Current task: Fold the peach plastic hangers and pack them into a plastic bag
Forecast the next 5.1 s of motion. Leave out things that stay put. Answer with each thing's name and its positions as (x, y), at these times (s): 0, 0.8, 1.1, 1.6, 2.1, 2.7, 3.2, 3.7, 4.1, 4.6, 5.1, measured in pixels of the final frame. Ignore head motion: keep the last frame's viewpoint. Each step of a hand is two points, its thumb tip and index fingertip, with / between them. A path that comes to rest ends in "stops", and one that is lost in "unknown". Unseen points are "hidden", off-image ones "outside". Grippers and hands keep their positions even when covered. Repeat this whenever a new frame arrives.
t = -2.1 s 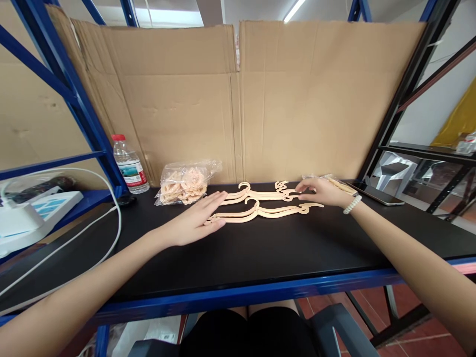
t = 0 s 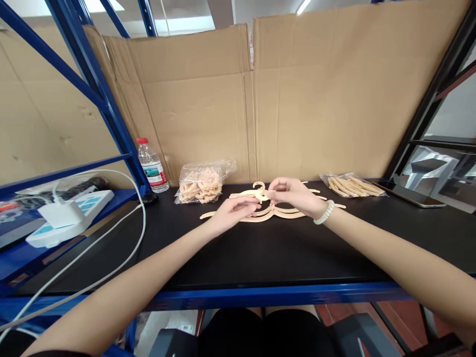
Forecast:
peach plastic hanger: hidden (264, 194) (264, 188) (282, 185) (284, 197) (284, 196) (282, 197) (281, 196) (280, 195) (280, 197) (280, 199)
peach hanger end piece: (254, 194) (227, 189) (220, 186) (209, 192) (212, 203) stops
left hand: (258, 207)/(260, 204) (245, 190)/(242, 198) (243, 190)/(238, 193) (231, 202)/(227, 202) (229, 214)/(227, 215) (230, 215)/(228, 217) (232, 219)/(228, 219) (231, 218)/(226, 218) (229, 215)/(223, 215) (228, 217)/(223, 217) (232, 220)/(223, 218)
right hand: (267, 196)/(272, 194) (281, 201)/(280, 200) (281, 195)/(281, 196) (298, 194)/(294, 192) (293, 207)/(291, 214) (294, 205)/(293, 213) (293, 205)/(292, 212) (293, 204)/(292, 210) stops

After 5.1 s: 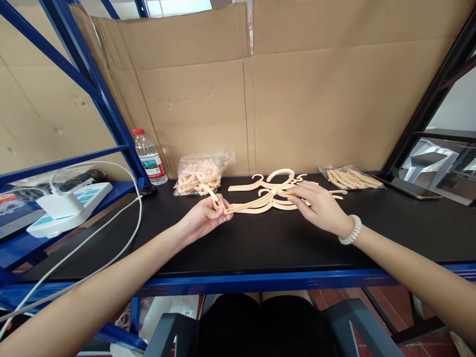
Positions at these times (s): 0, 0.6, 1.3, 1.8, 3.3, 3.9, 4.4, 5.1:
peach plastic hanger: (277, 190) (271, 188) (276, 183) (271, 199) stops
peach hanger end piece: (211, 195) (211, 195) (209, 189) (215, 208) (213, 209) (212, 206) (224, 205) (223, 205)
left hand: (229, 210)/(221, 209) (230, 212)/(220, 208) (213, 193)/(212, 192) (195, 193)/(183, 193) (243, 222)/(242, 201) (244, 218)/(243, 198) (229, 210)/(234, 192) (218, 208)/(224, 198)
right hand: (290, 196)/(286, 200) (289, 197)/(285, 202) (292, 194)/(291, 195) (287, 205)/(288, 210) (280, 215)/(282, 194) (280, 212)/(281, 191) (291, 204)/(286, 193) (320, 203)/(311, 191)

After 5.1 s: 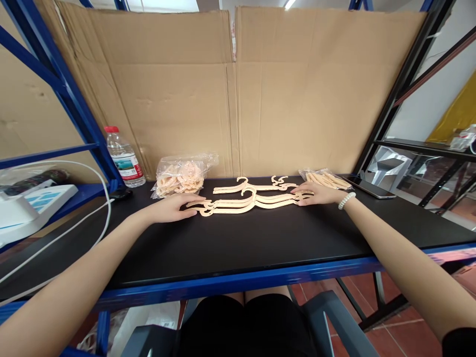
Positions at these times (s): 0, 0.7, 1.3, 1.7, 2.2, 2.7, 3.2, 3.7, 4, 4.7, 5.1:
peach hanger end piece: (202, 208) (203, 210) (203, 210) (204, 210) (203, 211) (188, 211) (188, 211) (188, 211) (188, 211) hidden hidden
peach hanger end piece: (281, 179) (281, 179) (281, 179) (281, 179) (281, 179) (281, 179) (277, 178) (278, 170) (233, 180) (207, 182) (201, 179)
left hand: (198, 211)/(206, 201) (201, 208)/(206, 201) (203, 207)/(206, 192) (202, 207)/(207, 200) (203, 207)/(209, 202) (218, 191)/(223, 188) (219, 202)/(224, 199) (235, 206)/(241, 200) (242, 201)/(244, 193) (224, 187)/(221, 191) (223, 186)/(218, 187)
right hand: (298, 204)/(291, 194) (299, 197)/(296, 193) (305, 192)/(303, 191) (305, 192)/(303, 193) (304, 193)/(302, 194) (286, 181)/(283, 180) (279, 184)/(275, 184) (274, 171)/(273, 171) (249, 183)/(255, 184) (267, 189)/(266, 190) (263, 190)/(265, 190)

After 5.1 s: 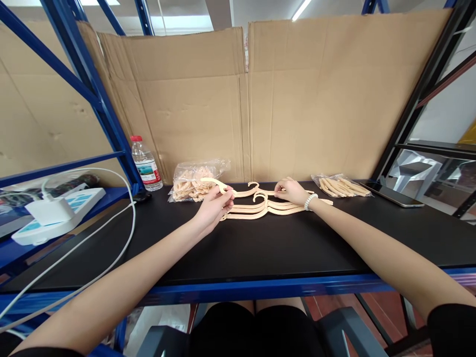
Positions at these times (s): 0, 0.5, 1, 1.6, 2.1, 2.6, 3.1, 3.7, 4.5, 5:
peach plastic hanger: (258, 191) (260, 185) (265, 187) (281, 186) (280, 183) (277, 186) (275, 187) (271, 183) (271, 187) (281, 196)
peach hanger end piece: (216, 183) (216, 184) (210, 187) (210, 186) (214, 184) (217, 185) (211, 187) (207, 188) (208, 191) (219, 195)
left hand: (237, 191)/(231, 192) (238, 192)/(232, 193) (230, 197)/(226, 198) (229, 196)/(224, 198) (230, 197)/(226, 196) (232, 201)/(226, 200) (229, 203)/(224, 200) (227, 200)/(221, 199) (231, 203)/(225, 202) (238, 208)/(235, 206)
right hand: (275, 194)/(277, 195) (279, 189)/(275, 188) (291, 194)/(290, 190) (291, 192)/(289, 191) (294, 192)/(291, 194) (292, 194)/(289, 195) (289, 197)/(285, 197) (286, 197)/(284, 198) (280, 196)/(282, 197) (281, 198)/(279, 199)

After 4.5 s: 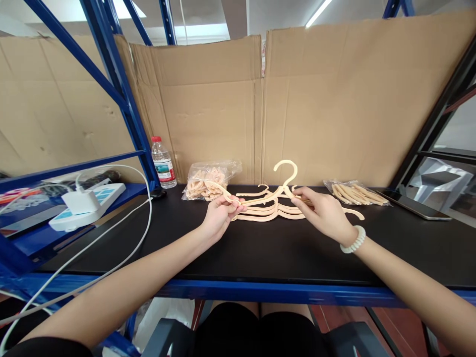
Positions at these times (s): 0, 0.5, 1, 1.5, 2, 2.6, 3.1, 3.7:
peach plastic hanger: (283, 190) (293, 199) (297, 203) (297, 204) (295, 203) (296, 198) (299, 193) (281, 218)
peach hanger end piece: (222, 190) (233, 195) (238, 195) (239, 194) (231, 195) (231, 207) (238, 196) hidden
left hand: (242, 204)/(237, 202) (249, 209)/(246, 207) (250, 210)/(245, 208) (252, 213)/(244, 211) (252, 212)/(243, 208) (216, 186)/(217, 187) (239, 200)/(239, 195) (252, 232)/(252, 234)
right hand: (293, 199)/(294, 201) (294, 201)/(291, 203) (297, 205)/(299, 211) (297, 208)/(302, 217) (295, 205)/(312, 219) (295, 197)/(302, 201) (294, 197)/(293, 192) (282, 221)/(281, 219)

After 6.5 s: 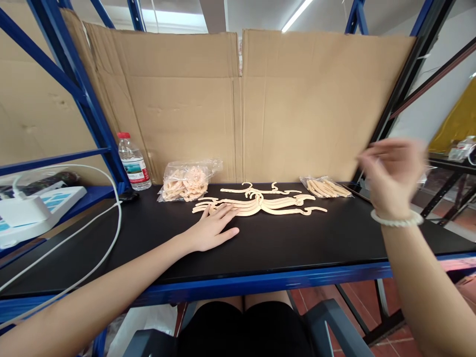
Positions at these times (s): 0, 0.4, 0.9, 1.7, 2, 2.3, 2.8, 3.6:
peach hanger end piece: (274, 185) (274, 185) (274, 185) (275, 184) (272, 186) (274, 185) (281, 182) (221, 189)
left hand: (238, 228)/(240, 210) (239, 230)/(240, 210) (238, 229)/(242, 211) (236, 227)/(243, 229) (237, 232)/(245, 233) (237, 234)/(243, 237) (238, 231)/(243, 237) (233, 203)/(227, 207)
right hand: (350, 160)/(357, 144) (302, 213)/(293, 189) (300, 203)/(294, 192) (272, 183)/(274, 181) (269, 189)/(275, 184) (272, 189)/(274, 182) (272, 178)/(275, 181) (248, 182)/(245, 182)

